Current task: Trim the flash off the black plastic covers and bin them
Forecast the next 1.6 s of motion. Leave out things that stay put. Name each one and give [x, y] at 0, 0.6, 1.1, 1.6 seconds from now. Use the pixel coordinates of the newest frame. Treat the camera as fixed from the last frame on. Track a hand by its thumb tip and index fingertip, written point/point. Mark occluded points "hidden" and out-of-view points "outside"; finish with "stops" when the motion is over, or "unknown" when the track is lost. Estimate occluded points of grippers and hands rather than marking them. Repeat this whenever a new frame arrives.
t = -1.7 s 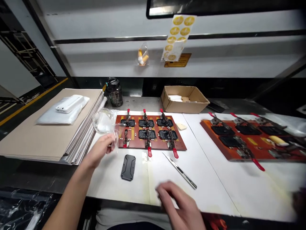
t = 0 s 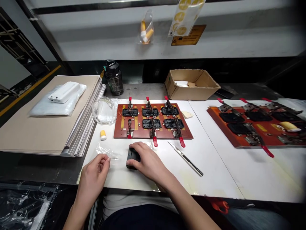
black plastic cover: [133, 158] [138, 153] [145, 168] [120, 175]
small clear plastic bag: [107, 153] [121, 158] [136, 168] [115, 179]
left hand: [111, 159]/[111, 162] [120, 154]/[119, 159] unknown
right hand: [127, 161]/[128, 147] [143, 157]/[142, 157] [136, 187]/[139, 154] [125, 197]/[116, 199]

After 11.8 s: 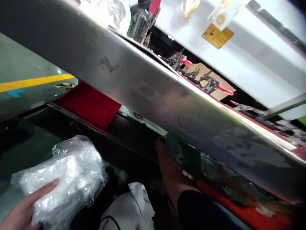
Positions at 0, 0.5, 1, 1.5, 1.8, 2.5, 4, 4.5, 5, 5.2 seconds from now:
stack of clear plastic bags: hidden [24, 179] hidden outside outside outside hidden hidden hidden outside
clear plastic outer wrapper: hidden [17, 179] hidden hidden outside outside hidden hidden hidden hidden

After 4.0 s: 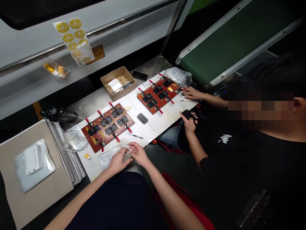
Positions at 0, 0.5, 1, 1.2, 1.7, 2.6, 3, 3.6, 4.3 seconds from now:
stack of clear plastic bags: [111, 158] [114, 159] [115, 159] [115, 159] [117, 159] [117, 162] [117, 162] [116, 160] [115, 160]
clear plastic outer wrapper: [114, 158] [116, 159] [116, 159] [116, 158] [118, 159] [119, 161] [118, 162] [117, 160] [116, 159]
left hand: [130, 157]/[129, 153] [129, 158]/[125, 155] [119, 158]/[118, 160] [119, 157]/[119, 158] [118, 152]/[117, 155] [133, 146]/[130, 146] [127, 152]/[128, 152] [115, 166]/[118, 168] [118, 160]/[119, 157]
right hand: [132, 152]/[130, 144] [128, 160]/[129, 160] [132, 157]/[133, 154] [129, 166]/[129, 162] [127, 151]/[127, 147] [128, 155]/[130, 151] [131, 150]/[133, 150] [122, 159]/[123, 159] [120, 160]/[119, 158]

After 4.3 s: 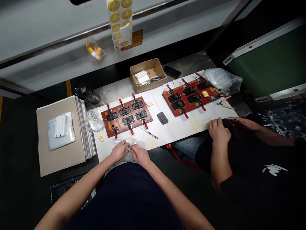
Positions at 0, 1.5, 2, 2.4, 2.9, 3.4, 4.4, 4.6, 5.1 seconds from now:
left hand: [129, 150]/[131, 147] [132, 140]/[133, 139] [130, 141]/[131, 139] [130, 140]/[129, 142] [131, 148]/[124, 143] [128, 148]/[128, 150] [127, 152]/[131, 151] [130, 150]/[132, 149] [124, 146]/[126, 145]
right hand: [131, 150]/[130, 149] [134, 145]/[132, 144] [134, 144]/[132, 145] [135, 142]/[135, 145] [133, 143]/[137, 150] [133, 150]/[138, 152] [140, 156]/[139, 153] [144, 150]/[143, 151] [132, 152]/[133, 150]

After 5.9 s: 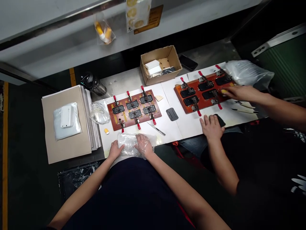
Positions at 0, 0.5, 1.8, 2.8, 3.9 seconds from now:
stack of clear plastic bags: [131, 144] [132, 145] [164, 143] [151, 143] [149, 149]
clear plastic outer wrapper: [136, 144] [133, 145] hidden [111, 148] [90, 144]
right hand: [135, 145]/[136, 137] [133, 143]/[134, 139] [170, 150]/[169, 145] [155, 153]/[154, 141] [152, 157]/[152, 149]

